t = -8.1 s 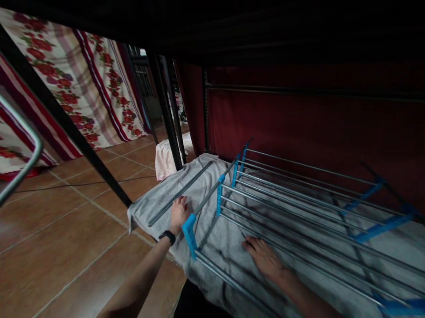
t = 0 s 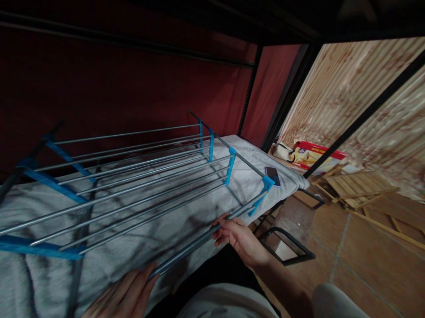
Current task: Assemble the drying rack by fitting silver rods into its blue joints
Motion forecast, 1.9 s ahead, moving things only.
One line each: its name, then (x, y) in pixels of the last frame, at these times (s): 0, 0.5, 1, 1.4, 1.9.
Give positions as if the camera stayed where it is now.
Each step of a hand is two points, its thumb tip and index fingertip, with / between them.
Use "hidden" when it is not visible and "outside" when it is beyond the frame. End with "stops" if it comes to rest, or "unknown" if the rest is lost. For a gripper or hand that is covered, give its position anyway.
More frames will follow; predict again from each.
silver metal rod: (185, 252) (183, 249) (178, 253) (174, 256) (138, 279)
drying rack with blue joints: (149, 185) (149, 185) (149, 185) (149, 185) (132, 210)
right hand: (221, 221)/(216, 225) (224, 217)/(218, 220) (210, 243)/(205, 254) (161, 283)/(142, 271) (159, 277)/(149, 264)

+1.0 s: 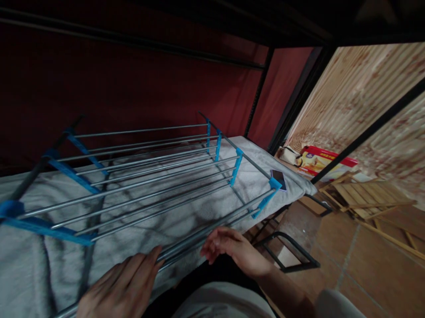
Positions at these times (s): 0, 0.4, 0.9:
silver metal rod: (183, 246) (179, 249) (146, 266)
drying rack with blue joints: (159, 181) (159, 181) (142, 202)
right hand: (215, 239)/(209, 250) (166, 273)/(149, 260) (165, 268)/(156, 255)

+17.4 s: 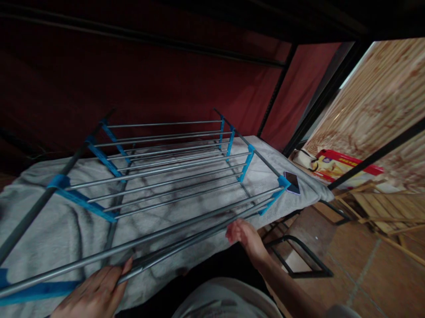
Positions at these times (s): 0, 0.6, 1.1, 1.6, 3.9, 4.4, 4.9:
silver metal rod: (169, 250) (198, 244) (191, 237) stops
drying rack with blue joints: (176, 177) (176, 177) (172, 186) hidden hidden (175, 184) (175, 184)
left hand: (123, 276)/(123, 270) (134, 267)/(133, 273) outside/(39, 293) unknown
right hand: (238, 219)/(232, 235) (182, 254)/(159, 256) (172, 252)/(165, 247) (165, 258)/(159, 248) (157, 257)/(155, 257) (154, 258)/(155, 254) (152, 260)/(152, 256)

